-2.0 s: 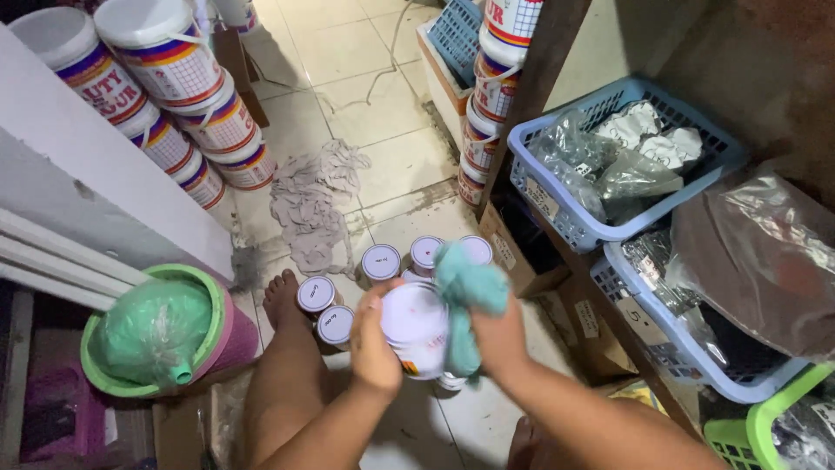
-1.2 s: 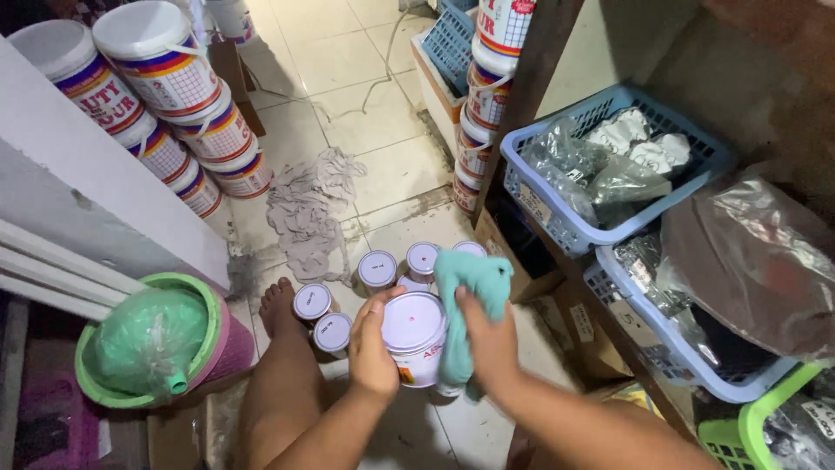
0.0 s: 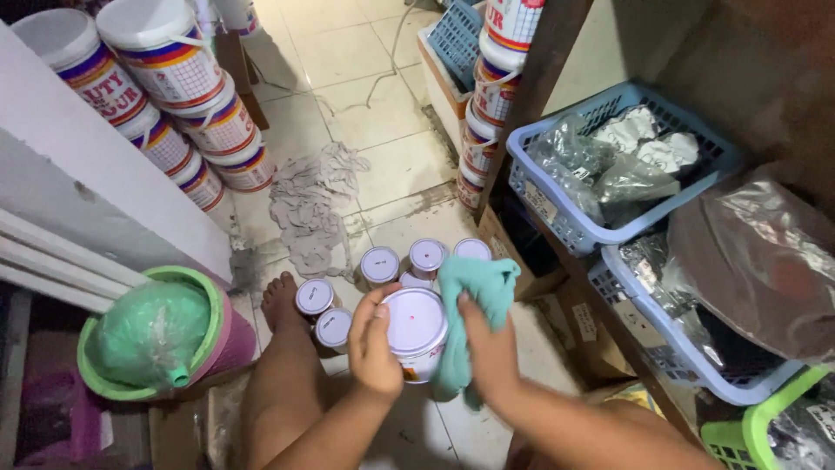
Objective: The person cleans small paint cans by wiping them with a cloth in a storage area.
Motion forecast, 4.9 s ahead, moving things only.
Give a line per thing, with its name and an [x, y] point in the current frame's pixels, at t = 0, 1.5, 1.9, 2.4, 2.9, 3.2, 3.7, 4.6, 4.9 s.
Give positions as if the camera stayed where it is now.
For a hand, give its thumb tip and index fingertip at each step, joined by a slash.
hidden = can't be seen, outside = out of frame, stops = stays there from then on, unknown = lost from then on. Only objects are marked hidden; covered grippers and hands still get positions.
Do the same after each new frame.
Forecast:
small white ABC paint can: [415, 332] [417, 337] [412, 333] [398, 324] [410, 332] [406, 329] [422, 339] [403, 327] [417, 336]
teal cloth: [471, 311] [473, 314] [470, 323] [447, 362] [467, 313] [454, 351] [477, 298] [451, 343] [470, 298]
left hand: [381, 315]/[397, 288] [382, 320]/[397, 292] [370, 316]/[392, 289] [369, 310]/[378, 284] [373, 312]/[391, 290] [374, 309]/[387, 292] [389, 316]/[403, 296] [371, 309]/[388, 289] [386, 313]/[399, 294]
right hand: [466, 305]/[459, 294] [468, 306]/[463, 295] [473, 309]/[456, 312] [437, 363]/[436, 353] [458, 319]/[460, 309] [448, 347]/[446, 340] [471, 290]/[469, 281] [447, 352]/[444, 343] [461, 291]/[458, 281]

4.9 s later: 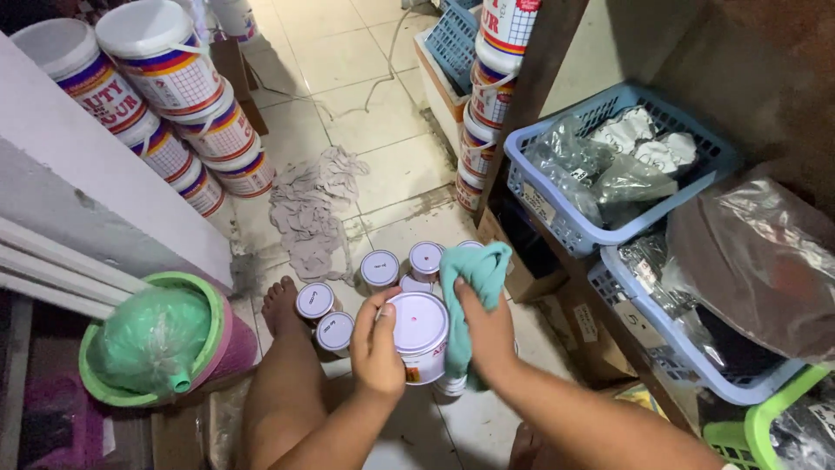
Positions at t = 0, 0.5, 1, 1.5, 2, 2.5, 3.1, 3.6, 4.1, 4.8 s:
small white ABC paint can: [417, 336] [411, 335] [400, 327] [408, 333] [411, 341] [398, 330] [418, 335] [413, 335] [401, 330] [404, 335]
teal cloth: [471, 296] [468, 314] [448, 342] [458, 328] [463, 327] [433, 349] [466, 297] [470, 312] [455, 331] [441, 348]
left hand: [386, 313]/[399, 293] [369, 308]/[395, 292] [358, 303]/[387, 288] [370, 304]/[397, 291] [357, 289]/[417, 300] [361, 295]/[394, 291] [379, 309]/[404, 294] [376, 311]/[399, 293] [367, 309]/[391, 289] [359, 291]/[415, 295]
right hand: [462, 289]/[459, 279] [462, 310]/[457, 299] [438, 349]/[451, 315] [455, 341]/[451, 317] [452, 332]/[461, 309] [426, 356]/[426, 326] [459, 292]/[456, 282] [461, 315]/[455, 308] [443, 344]/[447, 313] [435, 364]/[437, 329]

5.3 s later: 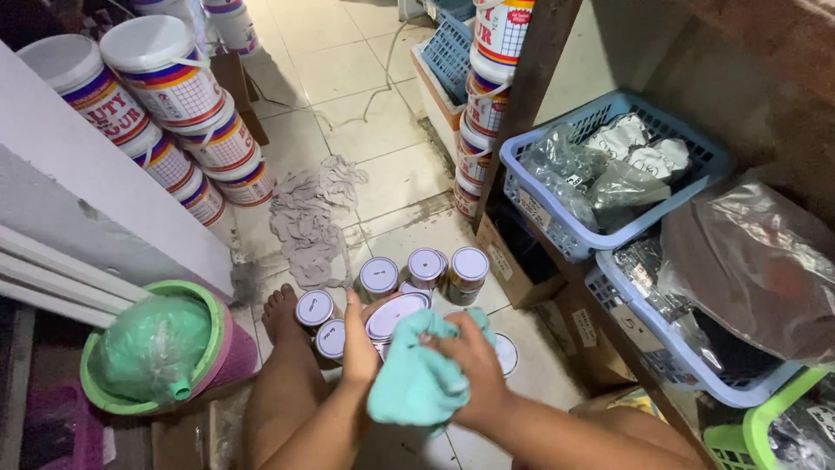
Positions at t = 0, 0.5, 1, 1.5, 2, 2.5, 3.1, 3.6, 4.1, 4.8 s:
small white ABC paint can: [394, 328] [405, 333] [410, 326] [410, 329] [399, 325] [416, 335] [419, 333] [405, 320] [426, 330] [424, 308]
teal cloth: [421, 372] [449, 324] [457, 296] [467, 319] [451, 337] [472, 310] [476, 304] [461, 347] [479, 305] [485, 295]
left hand: [348, 296]/[400, 296] [356, 299]/[406, 289] [371, 298]/[399, 290] [377, 306]/[396, 288] [361, 312]/[377, 288] [384, 318]/[401, 292] [389, 320]/[402, 295] [376, 310]/[389, 284] [400, 322]/[406, 290] [446, 346]/[421, 292]
right hand: [423, 371]/[420, 338] [450, 324]/[446, 290] [451, 301]/[463, 267] [457, 326]/[453, 313] [444, 344]/[449, 329] [472, 305]/[468, 293] [474, 297]/[467, 288] [455, 342]/[455, 322] [481, 295]/[469, 288] [475, 299]/[478, 281]

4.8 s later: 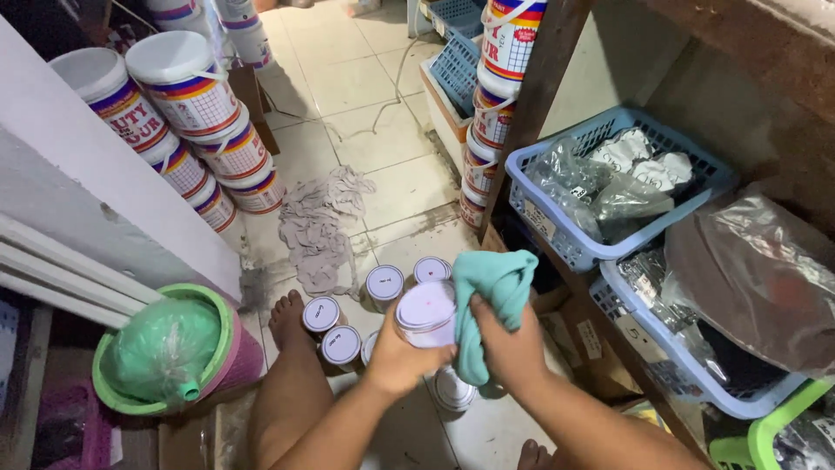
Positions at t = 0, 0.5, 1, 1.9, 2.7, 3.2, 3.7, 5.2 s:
small white ABC paint can: [428, 316] [430, 326] [427, 332] [428, 334] [427, 328] [415, 338] [413, 324] [427, 324]
teal cloth: [487, 303] [443, 349] [459, 320] [452, 317] [459, 324] [441, 343] [437, 376] [439, 369]
left hand: [449, 352]/[425, 300] [425, 332]/[421, 290] [441, 358]/[425, 289] [448, 365]/[434, 297] [446, 358]/[420, 285] [436, 355]/[414, 293] [422, 339]/[398, 287] [421, 329]/[415, 286]
right hand: [478, 307]/[480, 290] [451, 367]/[433, 326] [464, 321]/[460, 293] [450, 326]/[445, 291] [456, 334]/[442, 288] [439, 351]/[430, 307] [431, 376]/[419, 336] [436, 368]/[420, 334]

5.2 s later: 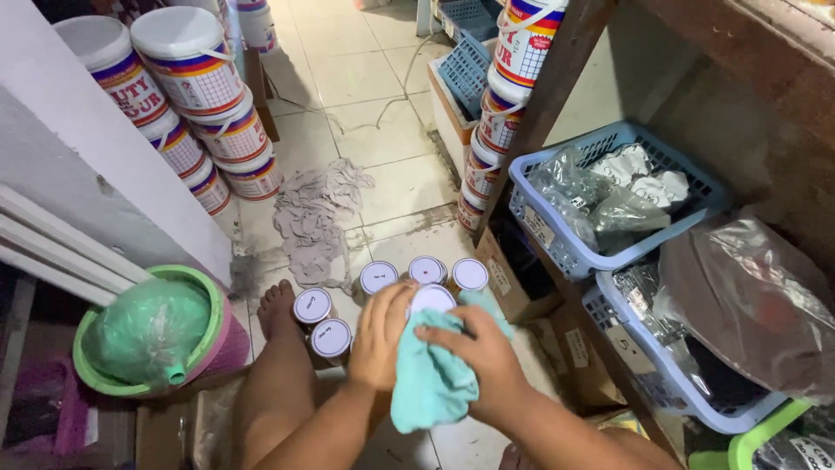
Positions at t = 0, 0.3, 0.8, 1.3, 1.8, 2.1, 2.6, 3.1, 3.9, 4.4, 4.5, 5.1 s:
small white ABC paint can: [424, 321] [420, 338] [416, 318] [426, 336] [417, 333] [429, 341] [422, 320] [407, 309] [410, 318] [430, 333] [427, 320] [427, 329]
teal cloth: [434, 367] [449, 332] [437, 378] [458, 328] [438, 349] [457, 325] [438, 370] [438, 366] [448, 360] [461, 326] [443, 359] [461, 328]
left hand: [417, 326]/[414, 282] [455, 353]/[427, 297] [404, 324]/[402, 282] [440, 370]/[423, 297] [423, 330]/[415, 301] [453, 377]/[433, 303] [420, 332]/[413, 285] [411, 327]/[392, 274] [412, 341]/[403, 282] [447, 363]/[434, 295] [415, 328]/[421, 289] [445, 353]/[429, 291]
right hand: [431, 366]/[418, 331] [447, 330]/[435, 295] [434, 377]/[421, 342] [461, 332]/[454, 295] [439, 352]/[424, 317] [454, 330]/[448, 293] [434, 372]/[419, 338] [439, 361]/[425, 332] [449, 358]/[435, 325] [454, 332]/[448, 292] [441, 360]/[427, 322] [457, 328]/[452, 293]

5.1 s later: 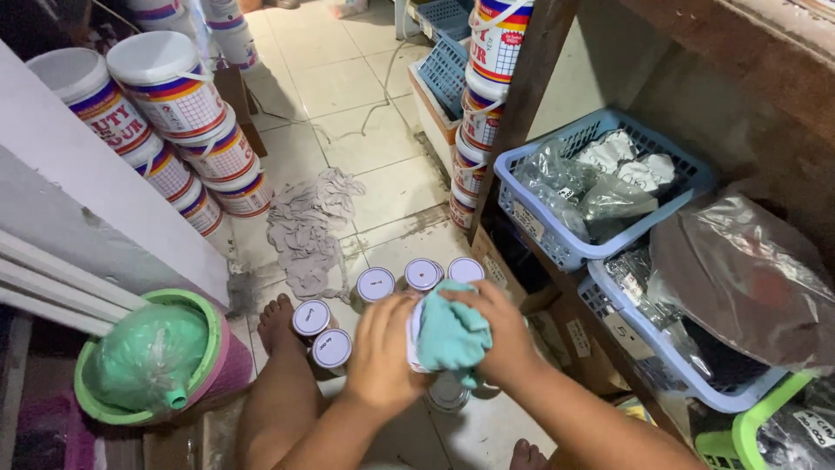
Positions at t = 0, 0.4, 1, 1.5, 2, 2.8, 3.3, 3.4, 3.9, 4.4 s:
small white ABC paint can: [419, 334] [421, 338] [426, 344] [412, 328] [436, 341] [413, 322] [433, 351] [422, 335] [421, 333] [420, 328]
teal cloth: [453, 330] [458, 330] [473, 328] [455, 362] [482, 317] [455, 358] [479, 318] [474, 330] [468, 345] [474, 344]
left hand: [438, 357]/[418, 296] [435, 365]/[418, 301] [445, 352]/[418, 305] [430, 338]/[394, 293] [454, 352]/[426, 306] [430, 334]/[397, 285] [451, 370]/[431, 310] [439, 350]/[419, 299] [433, 349]/[409, 296] [436, 367]/[404, 284]
right hand: [449, 331]/[441, 297] [456, 328]/[447, 297] [469, 330]/[476, 301] [468, 314]/[465, 300] [474, 298]/[465, 294] [455, 339]/[449, 326] [470, 302]/[464, 287] [463, 324]/[458, 311] [461, 322]/[450, 323] [469, 322]/[457, 318]

